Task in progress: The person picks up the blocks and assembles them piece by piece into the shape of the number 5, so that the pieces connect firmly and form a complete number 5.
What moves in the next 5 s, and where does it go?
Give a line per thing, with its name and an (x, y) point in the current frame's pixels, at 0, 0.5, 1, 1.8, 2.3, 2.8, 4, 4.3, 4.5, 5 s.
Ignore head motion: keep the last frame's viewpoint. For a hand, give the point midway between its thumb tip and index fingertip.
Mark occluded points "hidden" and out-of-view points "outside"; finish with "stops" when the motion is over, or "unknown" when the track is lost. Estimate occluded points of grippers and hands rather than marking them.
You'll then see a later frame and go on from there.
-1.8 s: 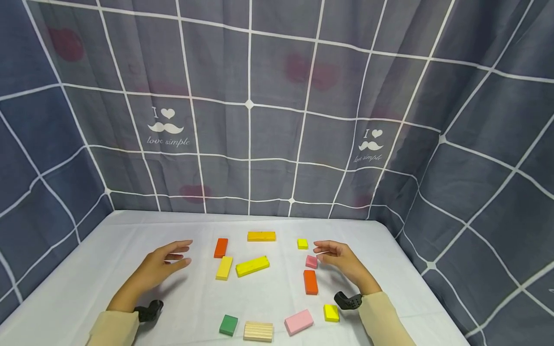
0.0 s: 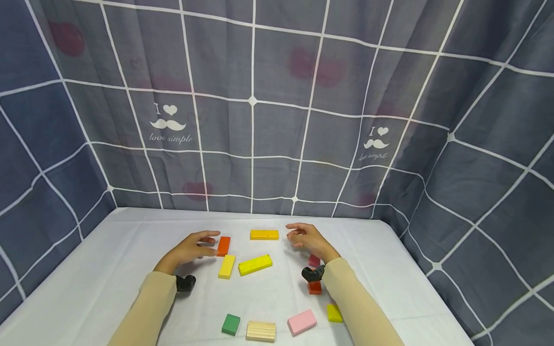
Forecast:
red rectangular block: (223, 246) (223, 246) (223, 246) (224, 246) (224, 246) (225, 244) (242, 244) (245, 245) stops
left hand: (214, 245) (215, 247) (215, 248) (216, 249) (216, 249) (218, 248) (236, 247) (240, 248) stops
right hand: (285, 235) (278, 235) (275, 236) (273, 239) (276, 243) stops

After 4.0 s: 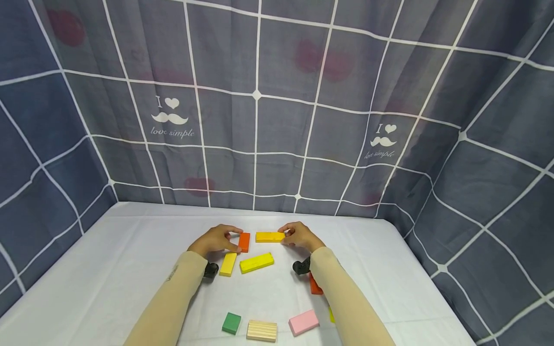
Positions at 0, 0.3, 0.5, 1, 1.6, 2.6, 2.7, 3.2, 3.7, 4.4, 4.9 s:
small yellow cube: hidden hidden hidden hidden hidden (308, 241) (308, 241) (308, 241) (302, 239) (292, 239) (289, 238)
right hand: (279, 240) (278, 241) (278, 241) (277, 241) (277, 241) (301, 232) (304, 235) (308, 244) (303, 243) (292, 242) (289, 241)

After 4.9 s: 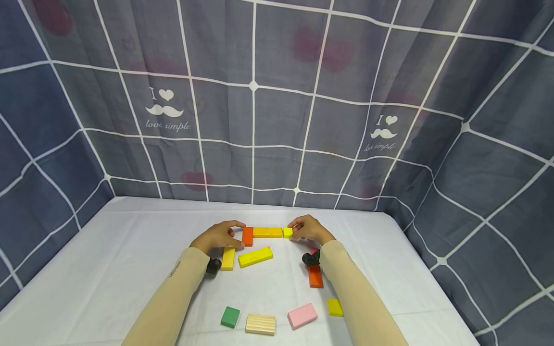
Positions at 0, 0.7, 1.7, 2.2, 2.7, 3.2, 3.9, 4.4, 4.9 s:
long bright yellow block: (255, 257) (255, 257) (255, 257) (255, 257) (255, 257) (255, 257) (256, 257) (261, 258) (266, 258)
left hand: (241, 240) (241, 239) (230, 238) (222, 246) (221, 255) (220, 263) (220, 264) (224, 263) (231, 262)
right hand: (288, 236) (287, 236) (285, 233) (276, 242) (269, 249) (266, 256) (265, 258) (269, 258) (274, 259)

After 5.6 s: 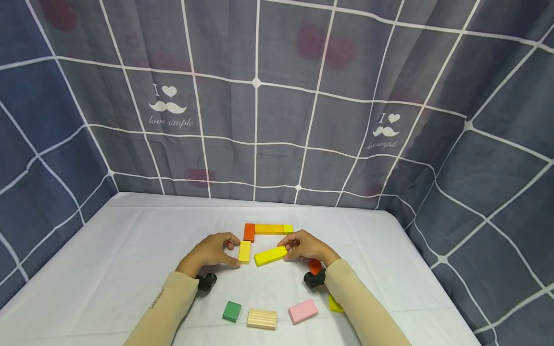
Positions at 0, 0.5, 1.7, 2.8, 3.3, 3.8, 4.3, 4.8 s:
left hand: (236, 259) (239, 257) (240, 256) (240, 256) (235, 261) (229, 278) (226, 300) (226, 309)
right hand: (280, 256) (280, 256) (278, 255) (278, 253) (286, 243) (308, 242) (318, 244) (320, 252)

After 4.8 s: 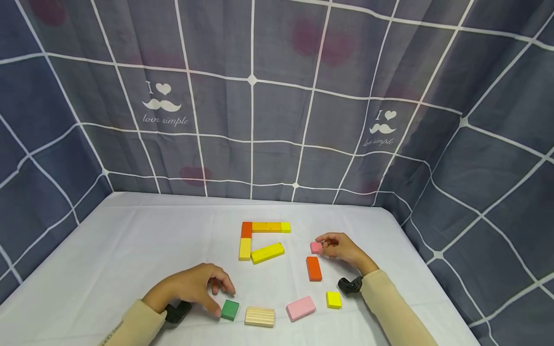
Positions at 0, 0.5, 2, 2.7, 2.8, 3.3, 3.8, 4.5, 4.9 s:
small pink cube: (316, 248) (316, 248) (295, 249) (291, 250) stops
right hand: (317, 249) (317, 251) (297, 252) (292, 254) (292, 255) (291, 255) (294, 251) (305, 257) (313, 265)

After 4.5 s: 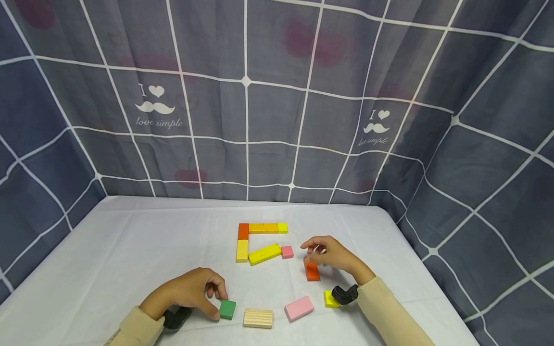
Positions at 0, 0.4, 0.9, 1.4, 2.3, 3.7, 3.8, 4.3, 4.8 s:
red rectangular block: (312, 269) (312, 269) (311, 268) (311, 268) (300, 270) (291, 269) stops
right hand: (302, 257) (310, 264) (312, 269) (313, 271) (302, 275) (294, 273) stops

